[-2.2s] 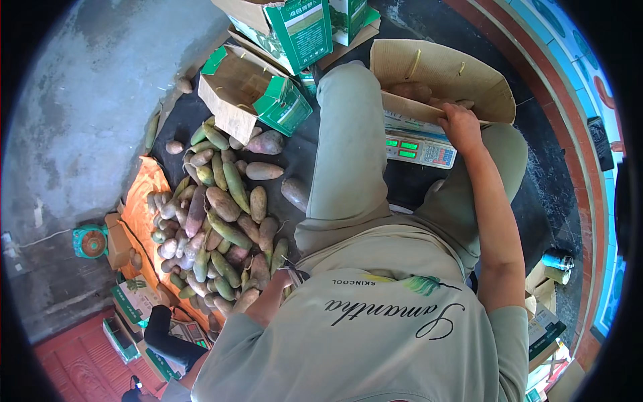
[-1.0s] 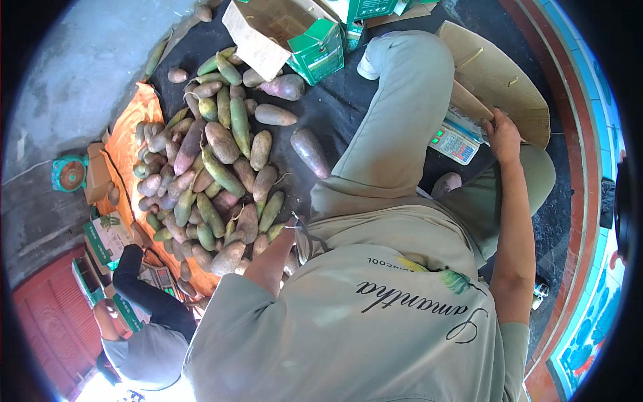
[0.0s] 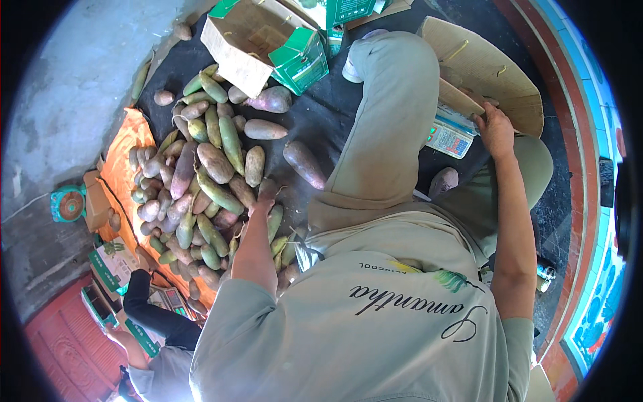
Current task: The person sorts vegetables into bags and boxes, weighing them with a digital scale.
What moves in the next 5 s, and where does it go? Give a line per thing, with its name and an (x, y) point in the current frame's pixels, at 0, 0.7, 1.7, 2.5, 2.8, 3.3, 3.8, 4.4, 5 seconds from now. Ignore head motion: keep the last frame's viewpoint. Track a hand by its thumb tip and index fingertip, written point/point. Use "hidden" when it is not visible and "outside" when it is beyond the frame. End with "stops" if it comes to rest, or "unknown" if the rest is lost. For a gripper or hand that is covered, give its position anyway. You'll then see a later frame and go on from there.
brown oval radish: (268, 191) (279, 69) hidden hidden hidden hidden hidden hidden hidden
left hand: (274, 204)/(263, 204) (280, 93)/(262, 88) (422, 7)/outside outside outside (322, 0)/outside (300, 26)/(293, 24) (297, 32)/(289, 30) (289, 55)/(284, 53)
right hand: (480, 116)/(487, 106) (469, 113)/(473, 103) (377, 284)/(384, 280) (338, 269)/(344, 265) (345, 267)/(351, 263) (365, 256)/(371, 248) (368, 261)/(373, 254) (358, 269)/(361, 261) (377, 279)/(379, 273)

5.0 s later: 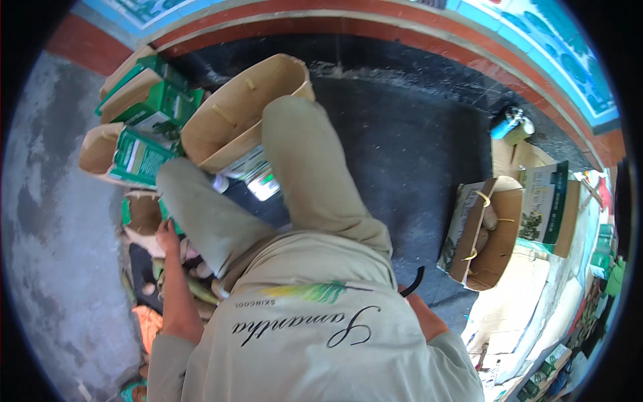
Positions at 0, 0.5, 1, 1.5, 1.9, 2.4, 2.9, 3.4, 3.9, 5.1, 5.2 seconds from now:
long brown radish: hidden (397, 248) (405, 174) (374, 92) (292, 82) (265, 124) stops
left hand: (170, 221)/(169, 221) (185, 241)/(185, 241) (203, 250)/(203, 250) (214, 257)/(215, 255) (222, 264)/(223, 265) (236, 272)/(237, 273) (260, 296)/(260, 296) (288, 330)/(283, 324) (271, 343)/(260, 336) (277, 340)/(267, 335) (273, 339)/(269, 337)
right hand: (383, 294)/(386, 287) (407, 242)/(410, 238) (421, 177)/(427, 168) (413, 94)/(414, 90) (320, 60)/(322, 54) (291, 76)/(289, 72) (312, 68)/(314, 70) (340, 63)/(344, 66) (358, 59)/(366, 64) (363, 59)/(367, 60) (353, 62)/(360, 63)

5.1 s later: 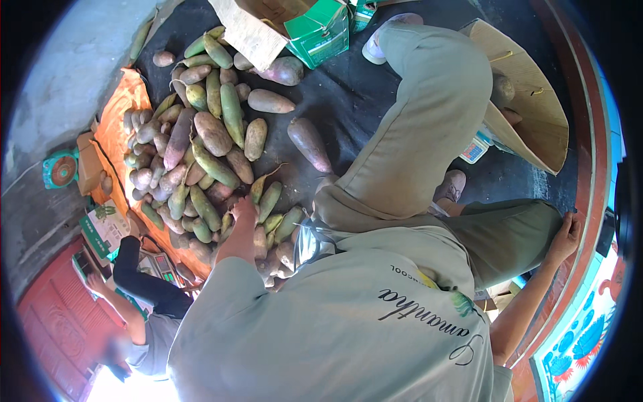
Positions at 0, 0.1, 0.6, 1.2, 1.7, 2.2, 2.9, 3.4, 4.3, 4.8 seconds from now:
plump pinkish-brown radish: (237, 204) (236, 205) (256, 185) outside (471, 90) stops
tan tapered radish: hidden hidden hidden (308, 172) (308, 172) (308, 172) (290, 163) (293, 169) (291, 41) (558, 91)
left hand: (254, 216)/(248, 202) (252, 213)/(249, 205) (264, 187)/(247, 181) (438, 27)/outside (512, 39)/(523, 14) (293, 130)/(287, 119) (302, 170)/(305, 147) (302, 170)/(301, 156) (298, 54)/(260, 30) (542, 97)/(563, 65)
right hand: (571, 216)/(570, 215) (570, 211)/(568, 211) (565, 200)/(563, 199) (564, 199)/(564, 199) (562, 206)/(563, 204) (565, 205)/(563, 203) (567, 204)/(566, 205) (567, 203)/(566, 204) (563, 195)/(563, 194) (563, 197)/(562, 198)

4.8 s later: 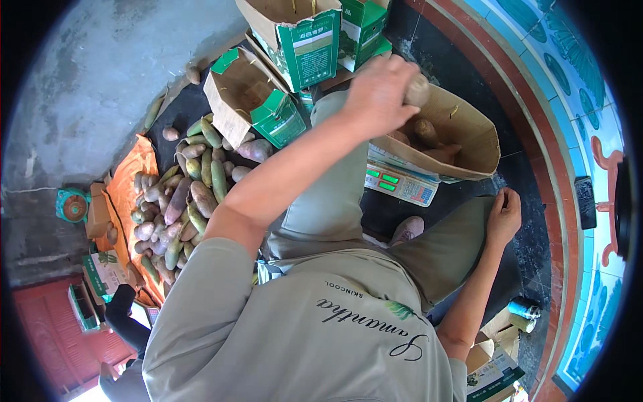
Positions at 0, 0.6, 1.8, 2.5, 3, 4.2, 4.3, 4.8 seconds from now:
tan tapered radish: (414, 90) (384, 111) stops
yellow-green radish with thin root: hidden hidden (244, 253) (246, 260) (246, 262) (247, 214) (251, 214) (266, 66)
left hand: (416, 106)/(418, 68) (300, 114)/(296, 99) (262, 259)/(255, 245) (264, 259)/(262, 241) (260, 254)/(259, 250) (247, 206)/(248, 207) (242, 198)/(245, 201) (215, 79)/(241, 84)

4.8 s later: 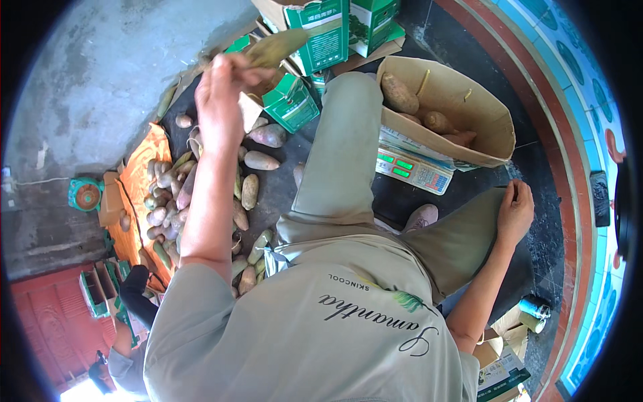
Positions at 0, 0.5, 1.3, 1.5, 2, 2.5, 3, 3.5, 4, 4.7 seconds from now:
yellow-green radish with thin root: (275, 48) (479, 115) (471, 134) stops
green radish with thin root: (260, 246) (260, 246) (260, 246) (260, 246) (260, 246) (266, 243) (261, 250) (263, 243) (248, 177) (381, 55)
left hand: (222, 59)/(249, 64) (456, 70)/(462, 73) (243, 202)/(242, 203) (248, 237)/(245, 235) (240, 255)/(236, 248) (274, 248)/(271, 234) (278, 242)/(281, 235) (270, 246)/(271, 236) (240, 178)/(233, 167) (373, 42)/(363, 27)

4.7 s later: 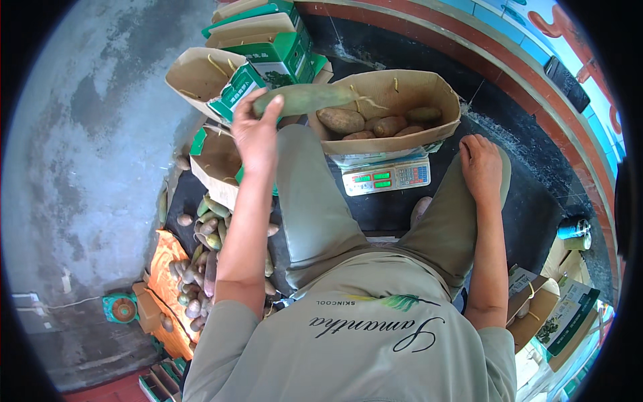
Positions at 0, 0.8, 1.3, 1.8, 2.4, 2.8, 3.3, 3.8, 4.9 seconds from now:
open cardboard box with yellow handles: (387, 116) (387, 116) (387, 116) (387, 116) (387, 116) (387, 105) (387, 108) (385, 111) (504, 233)
green radish with thin root: (303, 98) (365, 110) stops
left hand: (279, 99)/(266, 91) (244, 213)/(242, 210) (280, 298)/(278, 297) (296, 302)/(292, 298) (245, 161)/(245, 153) (325, 144)/(328, 130) (340, 151)/(342, 148) (342, 146)/(343, 146) (493, 192)/(492, 195)
right hand: (468, 145)/(470, 145) (467, 145)/(469, 144) (465, 143)/(467, 141) (449, 135)/(451, 133) (443, 124)/(443, 122) (415, 129)/(419, 129) (396, 83)/(393, 73) (394, 87)/(393, 86) (524, 259)/(526, 264)

